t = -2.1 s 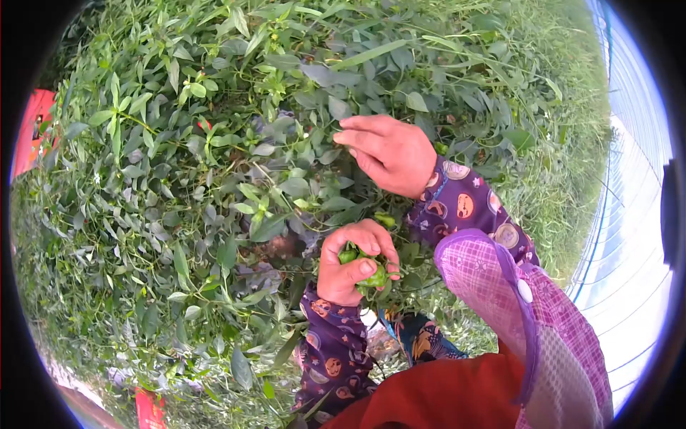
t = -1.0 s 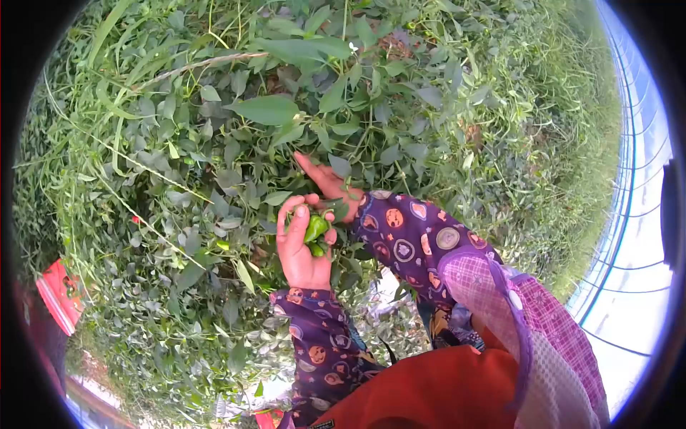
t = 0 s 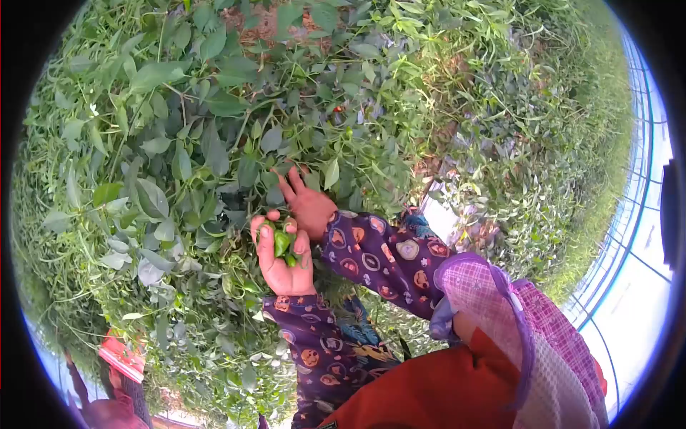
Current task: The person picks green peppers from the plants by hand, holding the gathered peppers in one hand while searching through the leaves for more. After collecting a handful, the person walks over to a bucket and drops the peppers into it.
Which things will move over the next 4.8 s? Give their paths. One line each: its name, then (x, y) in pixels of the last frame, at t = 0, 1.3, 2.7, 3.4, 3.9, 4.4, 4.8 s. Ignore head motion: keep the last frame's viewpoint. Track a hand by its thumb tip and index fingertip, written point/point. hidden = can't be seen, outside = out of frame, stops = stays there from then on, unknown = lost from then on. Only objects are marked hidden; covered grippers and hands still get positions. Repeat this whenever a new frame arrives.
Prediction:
handful of green peppers: (282, 242) (286, 248) (286, 224) (301, 218) (294, 221) (339, 221) (324, 240)
left hand: (262, 231)/(261, 221) (264, 234)/(264, 223) (264, 216)/(271, 201) (284, 205)/(289, 197) (277, 209)/(282, 200) (338, 207)/(333, 199) (330, 227)/(326, 219)
right hand: (290, 211)/(276, 169) (346, 86)/(329, 79) (325, 200)/(312, 187) (320, 167)/(314, 154) (388, 167)/(388, 145) (354, 265)/(355, 229) (354, 277)/(351, 232)

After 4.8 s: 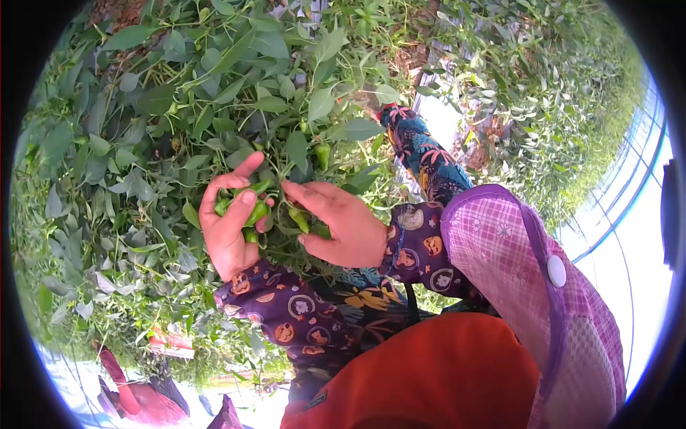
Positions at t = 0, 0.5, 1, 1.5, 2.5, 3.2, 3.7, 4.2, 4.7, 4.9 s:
handful of green peppers: (249, 209) (283, 206) (275, 208) (230, 212) (227, 216) (221, 212) (219, 211) (216, 213) (214, 213) (211, 216)
few long green peppers: hidden hidden hidden (367, 145) (340, 277) (329, 129) (333, 123) (338, 114) (285, 66) (364, 110)
left hand: (252, 189)/(246, 180) (284, 196)/(281, 178) (265, 196)/(272, 177) (190, 233)/(190, 197) (195, 224)/(203, 205) (186, 230)/(190, 200) (186, 224)/(191, 203) (185, 233)/(183, 212) (184, 232)/(181, 210) (183, 239)/(182, 216)
right hand: (310, 238)/(291, 181) (349, 216)/(312, 185) (363, 124)/(346, 129) (338, 151)/(330, 129) (317, 281)/(332, 297) (304, 153)/(302, 141) (307, 205)/(296, 194) (302, 75)/(299, 79) (244, 24)/(255, 59) (340, 55)/(303, 86)

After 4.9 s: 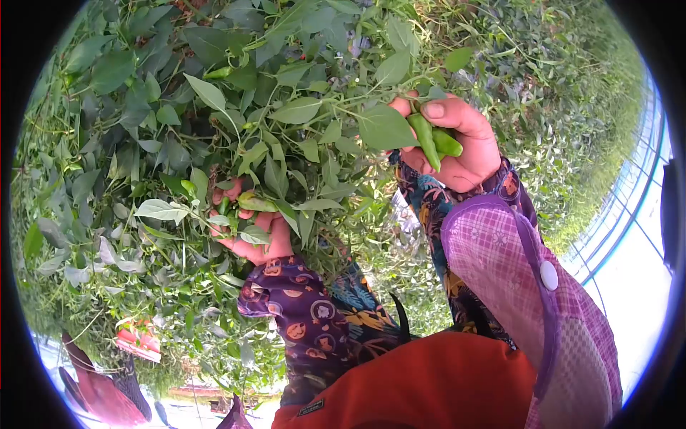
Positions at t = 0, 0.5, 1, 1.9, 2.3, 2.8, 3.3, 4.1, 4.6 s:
handful of green peppers: (244, 209) (236, 214) (217, 216) (203, 227) (212, 223) (213, 222) (228, 234) (312, 228) (289, 228)
few long green peppers: (433, 140) (405, 214) (386, 258) hidden hidden (367, 204) (457, 174) hidden hidden
left hand: (209, 226)/(214, 203) (198, 226)/(206, 195) (194, 232)/(198, 205) (187, 248)/(183, 222) (187, 243)/(185, 222) (189, 234)/(194, 212) (192, 241)/(200, 216) (290, 217)/(294, 176) (253, 225)/(265, 192)
right hand: (426, 98)/(390, 112) (340, 292)/(326, 280) (371, 240)/(362, 246) (309, 118)/(310, 118) (264, 173)/(266, 167) (345, 224)/(342, 218) (454, 155)/(446, 157) (526, 152)/(528, 150) (539, 163)/(546, 155)

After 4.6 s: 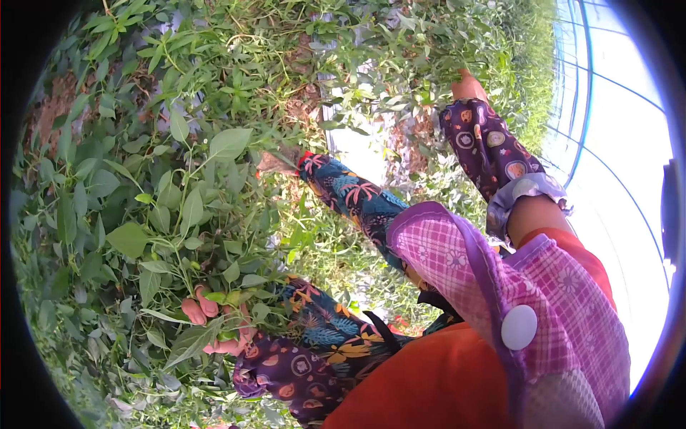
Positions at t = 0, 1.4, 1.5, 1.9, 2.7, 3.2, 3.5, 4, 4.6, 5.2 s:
handful of green peppers: (225, 320) outside outside hidden outside outside outside hidden hidden hidden
left hand: (196, 335)/(191, 302) outside outside unknown
right hand: (455, 85)/(459, 70) outside outside unknown

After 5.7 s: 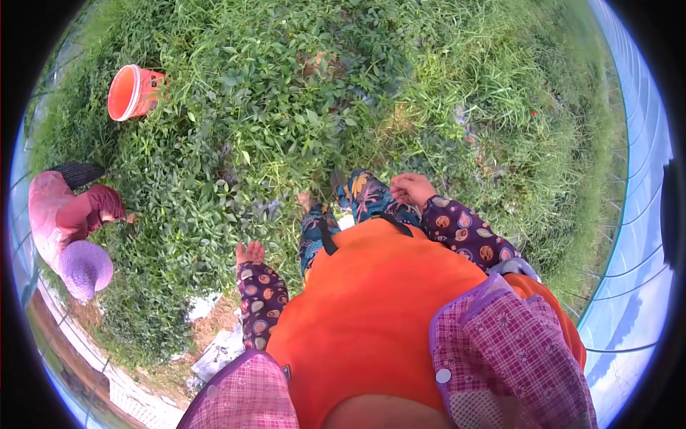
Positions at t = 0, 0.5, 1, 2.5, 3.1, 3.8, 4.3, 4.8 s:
left hand: (235, 243)/(241, 245) (254, 229)/(259, 234) (351, 136)/(348, 146) (350, 60)/(352, 67) (374, 67)/(377, 70) (377, 76)/(378, 78) (378, 77)/(379, 78) (377, 88)/(376, 89)
right hand: (396, 180)/(393, 182) (416, 161)/(410, 163) (470, 89)/(465, 91) (373, 38)/(370, 42) (369, 50)/(365, 49) (387, 68)/(382, 66) (398, 45)/(395, 50) (400, 56)/(393, 54)

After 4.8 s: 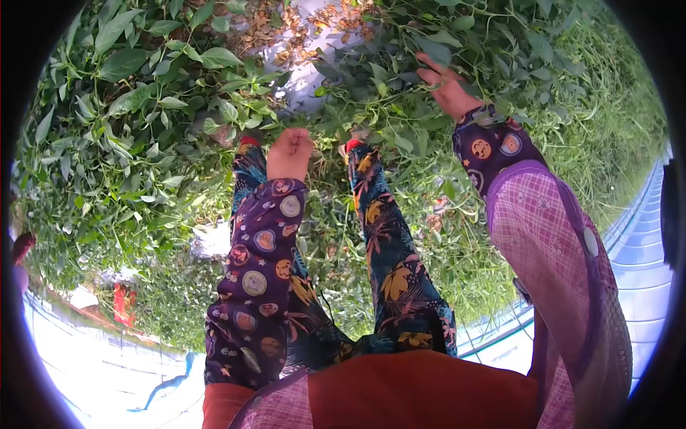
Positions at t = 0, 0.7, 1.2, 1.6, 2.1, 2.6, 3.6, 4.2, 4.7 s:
small bunch of green peppers: hidden hidden hidden (337, 188) (345, 115) (338, 106) (336, 89) (351, 89) (340, 95)
left hand: (308, 140)/(307, 137) (328, 96)/(318, 85) (349, 155)/(354, 162) (332, 167)/(342, 169) (338, 78)/(352, 92) (333, 71)/(347, 91) (335, 50)/(347, 58) (346, 51)/(363, 61) (349, 63)/(344, 51)
right hand: (431, 72)/(422, 53) (425, 88)/(416, 67) (407, 85)/(402, 67) (402, 103)/(398, 85) (413, 108)/(417, 95) (348, 105)/(340, 76) (371, 82)/(380, 73) (385, 81)/(400, 46) (332, 129)/(328, 94)

